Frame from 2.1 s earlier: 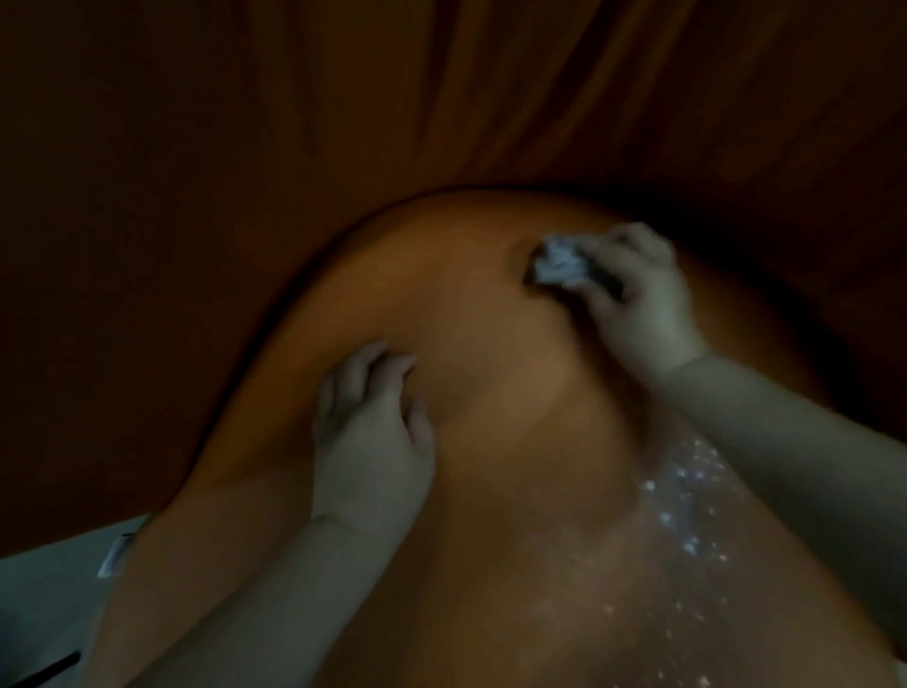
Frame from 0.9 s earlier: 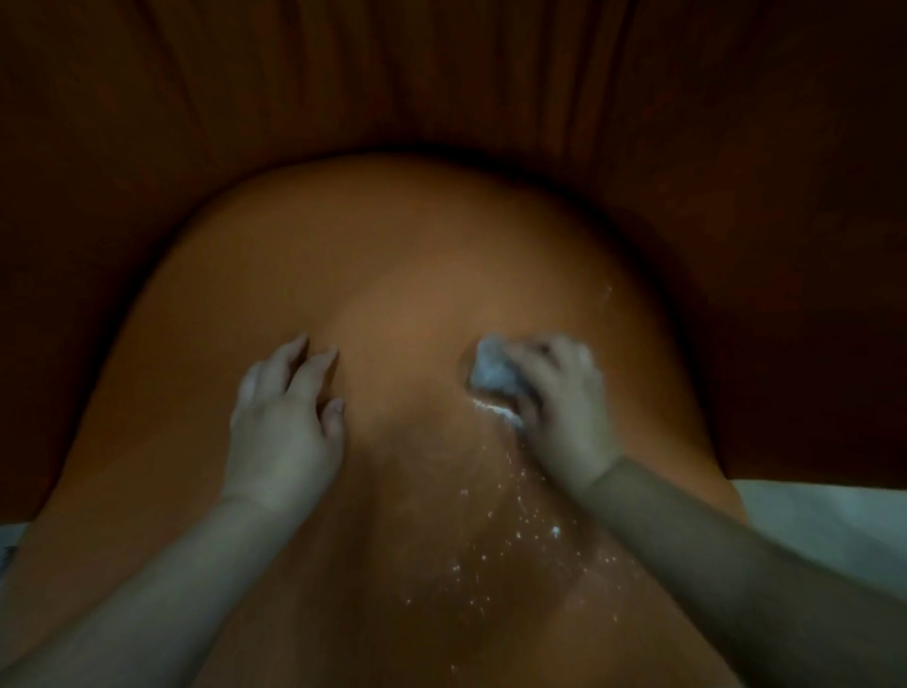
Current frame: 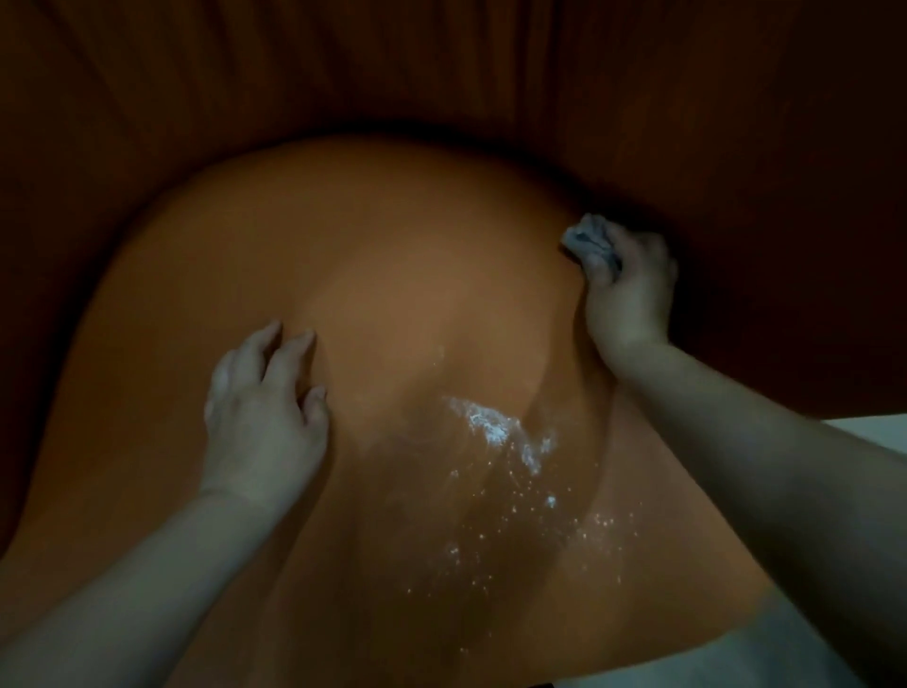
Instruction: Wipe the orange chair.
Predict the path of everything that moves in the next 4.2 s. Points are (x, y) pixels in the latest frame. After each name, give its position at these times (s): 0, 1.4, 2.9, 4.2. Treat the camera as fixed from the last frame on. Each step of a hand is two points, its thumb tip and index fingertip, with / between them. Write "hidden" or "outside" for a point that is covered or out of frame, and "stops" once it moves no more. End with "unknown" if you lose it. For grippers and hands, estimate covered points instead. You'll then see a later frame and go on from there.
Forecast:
crumpled gray cloth: (590, 241) (631, 428) (439, 306) (427, 460)
left hand: (315, 388)/(302, 334) (301, 489)/(290, 425) (294, 518)/(293, 459) (290, 541)/(284, 478)
right hand: (603, 254)/(609, 214) (629, 459)/(651, 411) (434, 321)/(448, 277) (430, 476)/(431, 428)

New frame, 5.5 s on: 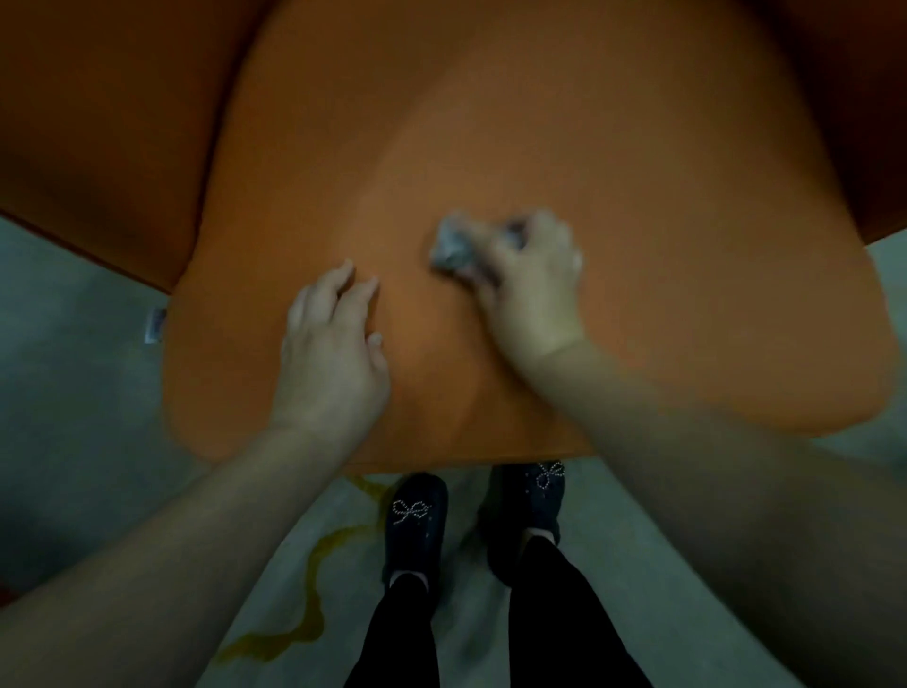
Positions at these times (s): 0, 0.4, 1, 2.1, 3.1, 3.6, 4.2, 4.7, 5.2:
crumpled gray cloth: (458, 248) (410, 284) (510, 232) (661, 331) hidden hidden (503, 251) (450, 371) (478, 441)
left hand: (368, 333)/(366, 274) (362, 345)/(354, 283) (394, 337)/(393, 275) (478, 323)/(477, 273) (468, 262)/(469, 213) unknown
right hand: (472, 263)/(462, 212) (418, 293)/(401, 244) (523, 247)/(522, 199) (651, 354)/(686, 305) unknown

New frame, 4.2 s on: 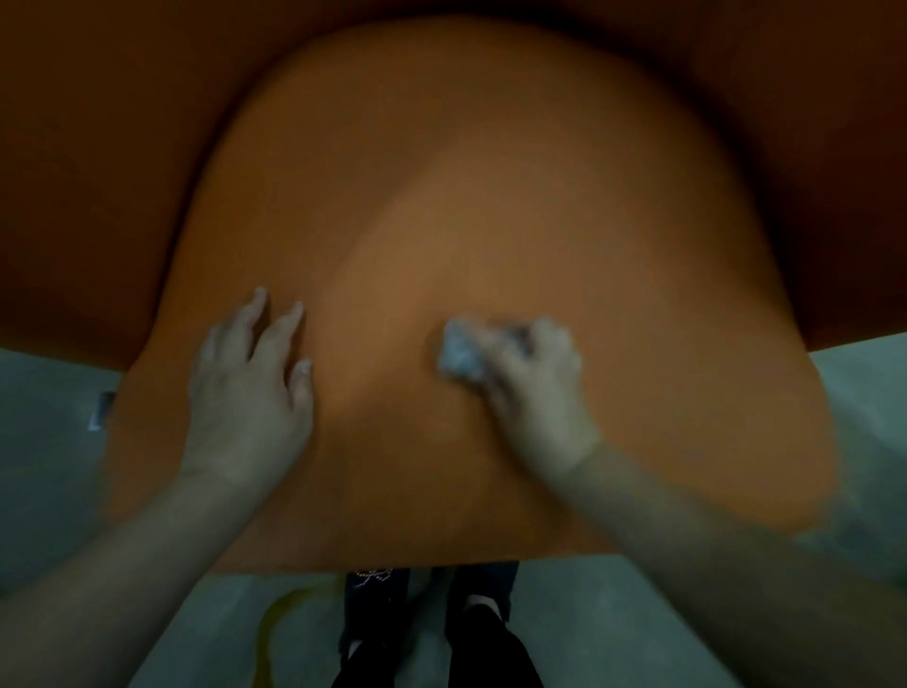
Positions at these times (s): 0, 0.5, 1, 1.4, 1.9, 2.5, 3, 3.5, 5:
crumpled gray cloth: (466, 353) (407, 473) (432, 547) (370, 454) (258, 405) (611, 234) hidden hidden outside
left hand: (300, 361)/(289, 305) (262, 417)/(245, 360) (255, 454)/(233, 397) (258, 473)/(237, 414) (192, 484)/(161, 430) outside unknown
right hand: (488, 368)/(475, 314) (434, 479)/(399, 444) (462, 544)/(411, 523) (384, 466)/(364, 422) (285, 409)/(235, 375) (603, 272)/(622, 159) unknown

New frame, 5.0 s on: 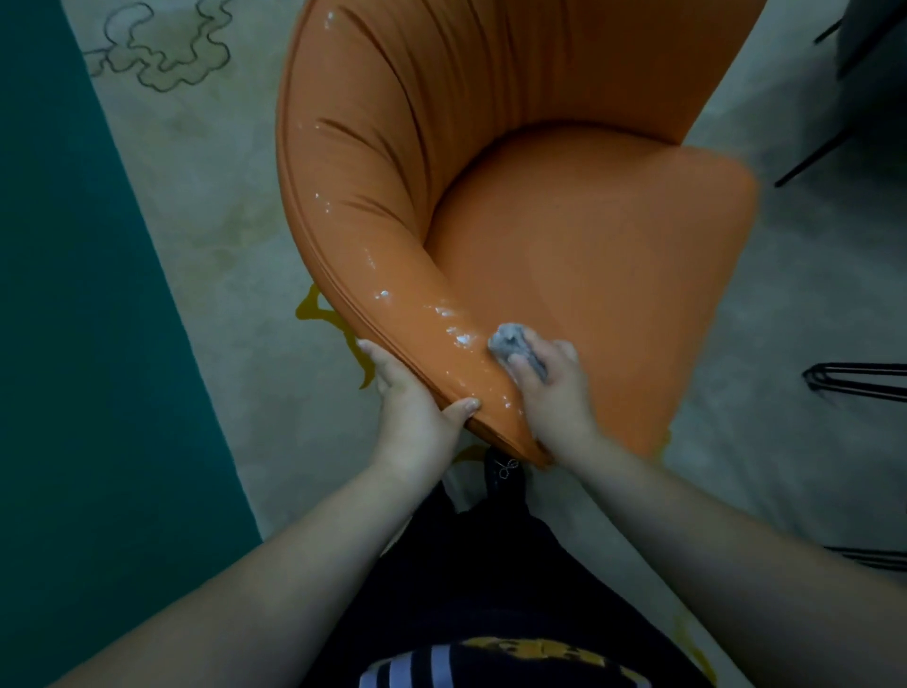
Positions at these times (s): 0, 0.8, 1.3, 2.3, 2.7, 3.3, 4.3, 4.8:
crumpled gray cloth: (513, 348) (455, 387) (424, 329) (388, 294) (350, 230) (327, 212) (323, 88) (322, 38)
left hand: (476, 395)/(361, 337) (442, 381)/(343, 312) (397, 351)/(342, 294) (407, 340)/(331, 276) (398, 329)/(313, 262) (338, 249)/(279, 168) (297, 102)/(287, 62) (296, 44)/(310, 28)
right hand: (514, 356)/(520, 327) (465, 396)/(446, 358) (436, 338)/(426, 294) (403, 306)/(388, 260) (363, 244)/(343, 204) (339, 224)/(320, 185) (328, 103)/(326, 69) (334, 49)/(324, 11)

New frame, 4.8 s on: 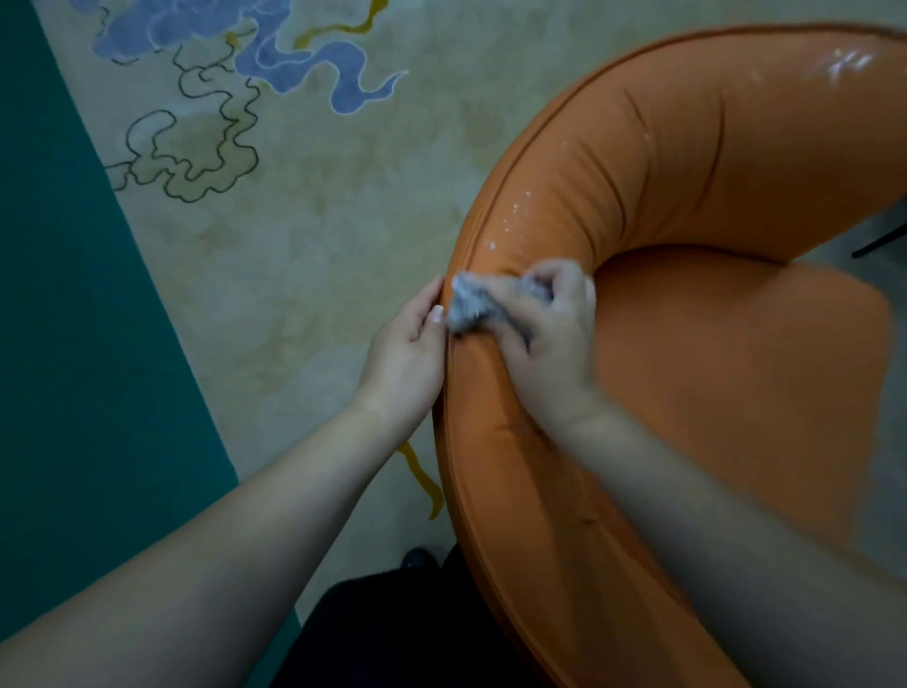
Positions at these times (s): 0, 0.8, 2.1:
crumpled gray cloth: (475, 305) (512, 222) (647, 116)
left hand: (437, 307)/(444, 273) (481, 168)/(511, 145) (609, 67)/(618, 55)
right hand: (489, 314)/(478, 277) (515, 235)/(527, 190) (638, 127)/(666, 107)

